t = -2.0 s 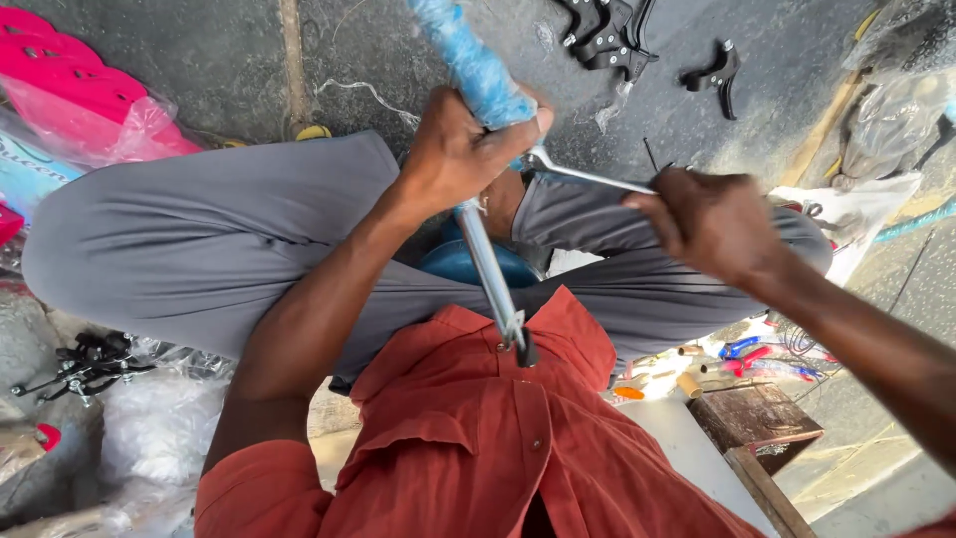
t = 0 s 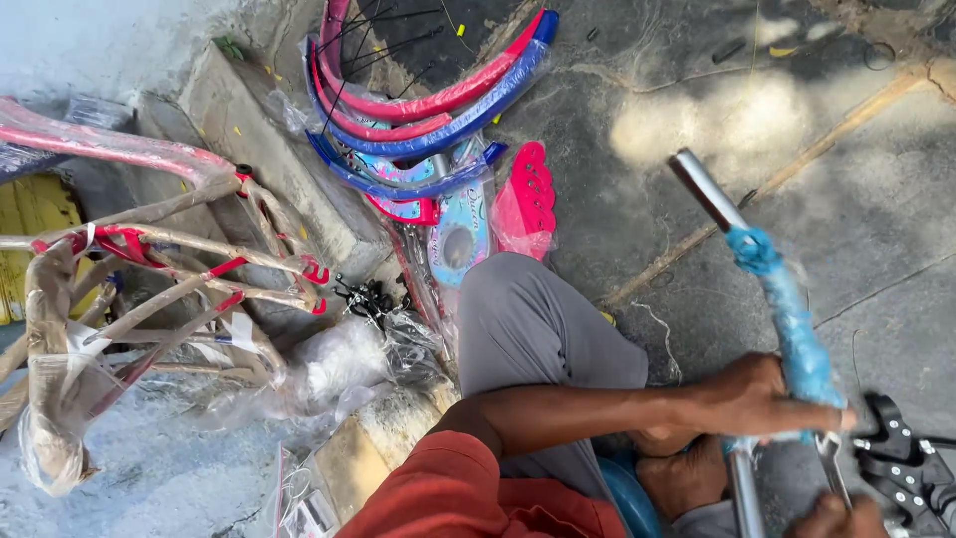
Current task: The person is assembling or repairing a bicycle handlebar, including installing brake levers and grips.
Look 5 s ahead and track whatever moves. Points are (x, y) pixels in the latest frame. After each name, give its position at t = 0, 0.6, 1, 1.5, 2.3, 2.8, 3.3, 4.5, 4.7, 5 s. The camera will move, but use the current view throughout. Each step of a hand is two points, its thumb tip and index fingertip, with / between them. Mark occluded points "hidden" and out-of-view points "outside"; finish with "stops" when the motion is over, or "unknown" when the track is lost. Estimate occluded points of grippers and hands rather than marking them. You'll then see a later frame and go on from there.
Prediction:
blue plastic-wrapped handlebar: (810, 392) (882, 361) (883, 373) (868, 359) (867, 376) (860, 387) (860, 362) (887, 388) (870, 387) (871, 398)
long silver ring spanner: hidden (915, 522) outside outside (825, 524) outside (927, 519) outside outside outside
left hand: (833, 424)/(818, 432) (919, 386)/(891, 394) (906, 402)/(864, 403) (889, 387)/(873, 390) (911, 392)/(871, 389) (896, 413)/(884, 410) (883, 387)/(879, 392) (912, 413)/(893, 414) (900, 417)/(888, 414) (900, 424)/(893, 424)

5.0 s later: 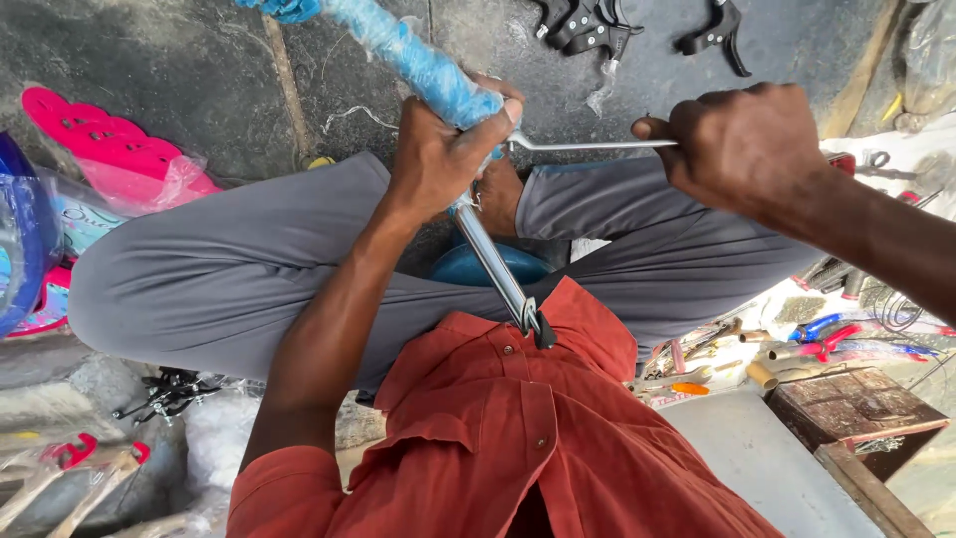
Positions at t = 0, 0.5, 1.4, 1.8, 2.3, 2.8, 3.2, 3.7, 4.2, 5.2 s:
blue plastic-wrapped handlebar: (478, 111) (474, 94) (469, 130) (458, 134) (445, 96) (456, 132) (466, 156) (473, 95) (470, 106) (577, 170)
long silver ring spanner: (642, 143) (530, 167) (640, 110) (609, 115) (523, 132) (611, 123) (622, 107) (609, 80) (608, 90) (637, 146)
left hand: (511, 112)/(513, 107) (506, 102)/(504, 100) (505, 123)/(500, 134) (486, 127)/(491, 115) (471, 81)/(480, 87) (484, 125)/(491, 133) (493, 151)/(499, 133) (511, 102)/(517, 101) (489, 82)/(493, 80) (505, 183)/(511, 134)
right hand: (662, 136)/(669, 135) (514, 159)/(522, 169) (595, 164)/(622, 144) (610, 147)/(678, 119) (522, 139)/(538, 144) (597, 167)/(658, 161) (620, 152)/(698, 132) (606, 99)/(649, 70) (605, 111)/(638, 92) (627, 307)/(622, 267)

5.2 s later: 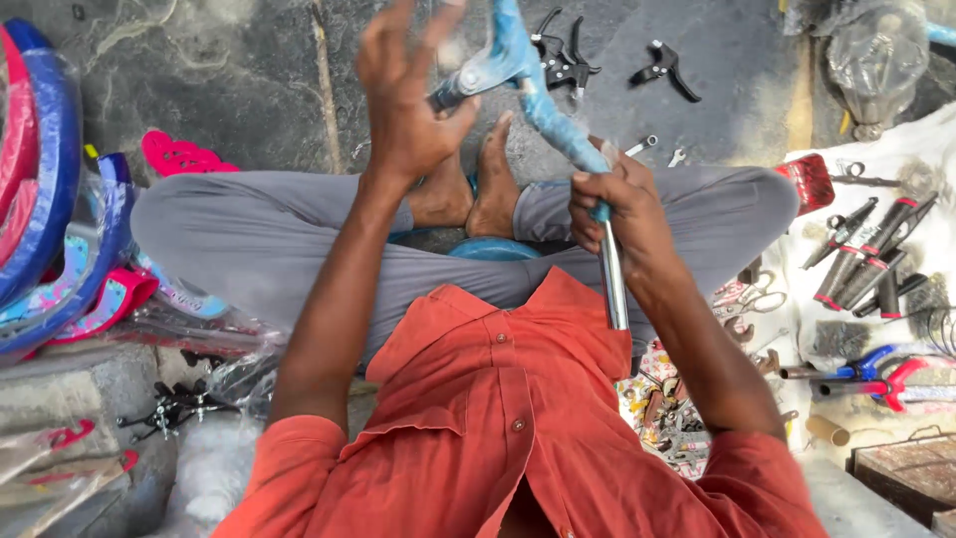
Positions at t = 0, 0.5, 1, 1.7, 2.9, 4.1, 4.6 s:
blue plastic-wrapped handlebar: (512, 54) (468, 66) (439, 51) (434, 72) (337, 12) (476, 137) (453, 150)
left hand: (469, 94)/(458, 18) (320, 63)/(320, 41) (262, 14)/(302, 22) (251, 69)/(305, 64) (201, 70)/(234, 37) (424, 146)/(432, 143) (410, 150)/(421, 159)
right hand: (576, 180)/(571, 157) (534, 205)/(527, 150) (491, 106)/(499, 64) (451, 97)/(444, 130) (477, 109)/(501, 126) (583, 161)/(589, 126) (698, 46)/(694, 71)

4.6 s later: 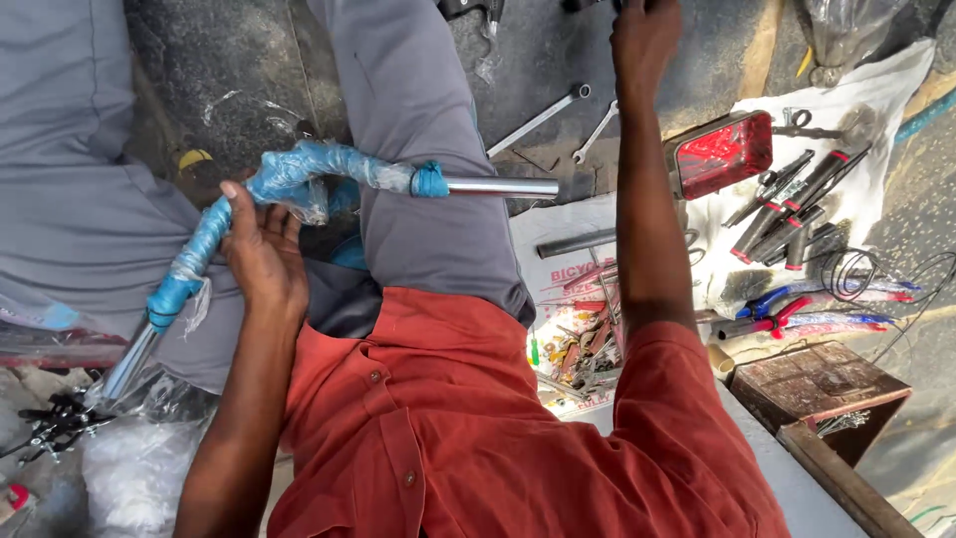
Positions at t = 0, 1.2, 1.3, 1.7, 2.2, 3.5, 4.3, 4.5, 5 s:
blue plastic-wrapped handlebar: (296, 167) (253, 207) (253, 204) (238, 212) (262, 183) (312, 201) (153, 245) (230, 142) (245, 127)
black brake lever: (605, 4) (530, 175) (531, 172) (502, 179) (493, 219) (257, 180) stops
black brake lever: hidden hidden hidden hidden hidden (483, 18) (265, 205) outside outside
left hand: (224, 192)/(251, 180) (467, 238)/(440, 211) (467, 234)/(441, 206) (444, 248)/(431, 208) (236, 187)/(213, 151) (288, 192)/(306, 197) (293, 221)/(258, 181) outside outside
right hand: outside/(626, 13) (555, 179)/(527, 194) (552, 175)/(523, 194) (539, 186)/(528, 211) (520, 222)/(513, 153) (496, 6)/(521, 12) (431, 181)/(444, 145) (472, 164)/(504, 168) (466, 166)/(511, 166)

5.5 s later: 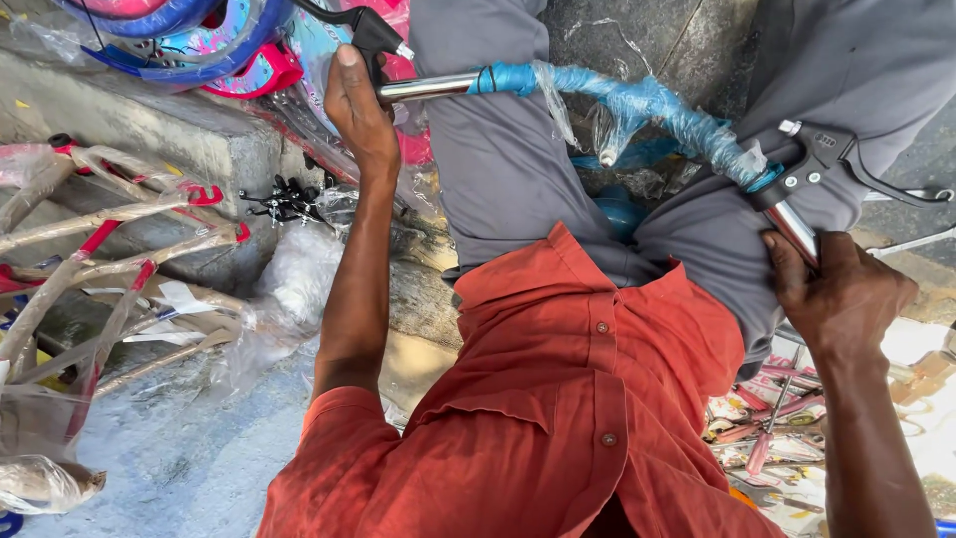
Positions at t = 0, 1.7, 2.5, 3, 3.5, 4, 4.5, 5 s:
blue plastic-wrapped handlebar: (639, 102) (686, 30) (742, 176) (756, 185) (770, 194) (773, 183) stops
black brake lever: (369, 33) hidden (656, 170) stops
black grip with red rings: hidden hidden hidden hidden outside outside (953, 439) (921, 361)
black grip with red rings: hidden hidden hidden hidden outside (929, 428) (910, 435) (917, 402)
left hand: (342, 54)/(375, 66) outside unknown
right hand: (780, 251)/(816, 276) (756, 295)/(758, 305) (860, 340)/(879, 330) outside outside (919, 445)/(921, 412) (939, 487)/(900, 416) (931, 423)/(884, 383)

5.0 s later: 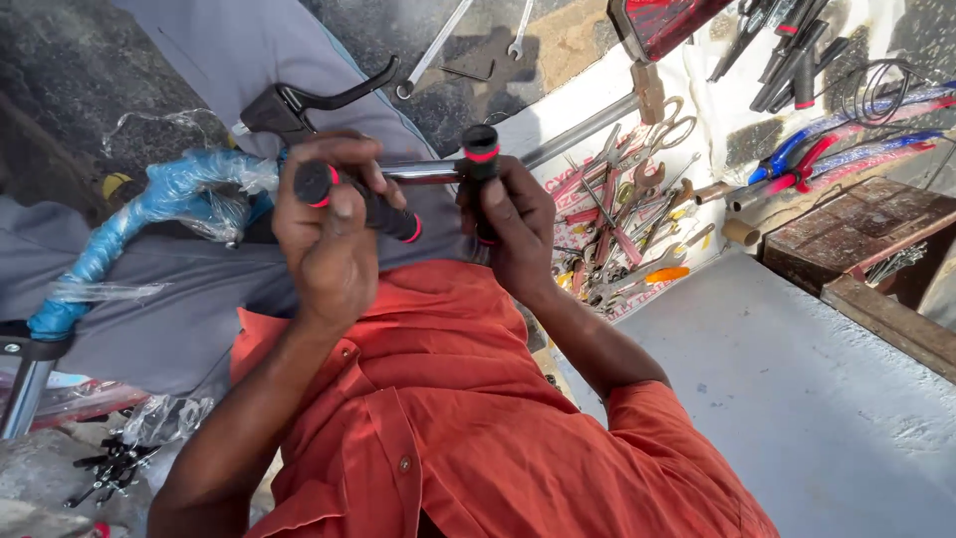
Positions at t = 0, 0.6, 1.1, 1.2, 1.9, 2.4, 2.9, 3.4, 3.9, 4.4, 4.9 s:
black grip with red rings: (358, 205) (439, 259) (417, 229) (387, 236) (355, 242) (367, 218) (353, 246) (325, 226) (302, 234) (312, 229) (275, 233)
black grip with red rings: (481, 179) (469, 231) (488, 237) (427, 226) (386, 219) (397, 197) (382, 219) (351, 197) (331, 205) (335, 211) (302, 207)
left hand: (387, 207)/(387, 160) (465, 322)/(450, 253) (478, 271)/(438, 178) (462, 256)/(431, 191) (412, 241)/(387, 196) (417, 226)/(395, 187) (409, 243)/(377, 196) (351, 218)/(377, 163) (341, 225)/(357, 178) (354, 253)/(367, 199) (331, 215)/(326, 172)
right hand: (491, 190)/(464, 185) (468, 258)/(465, 194) (476, 266)/(488, 214) (474, 239)/(479, 189) (680, 7)/(675, 19) (682, 8)/outside (680, 41)/(668, 24) (515, 241)/(465, 189) (456, 267)/(415, 221) (457, 242)/(366, 261) (434, 317)/(366, 259)

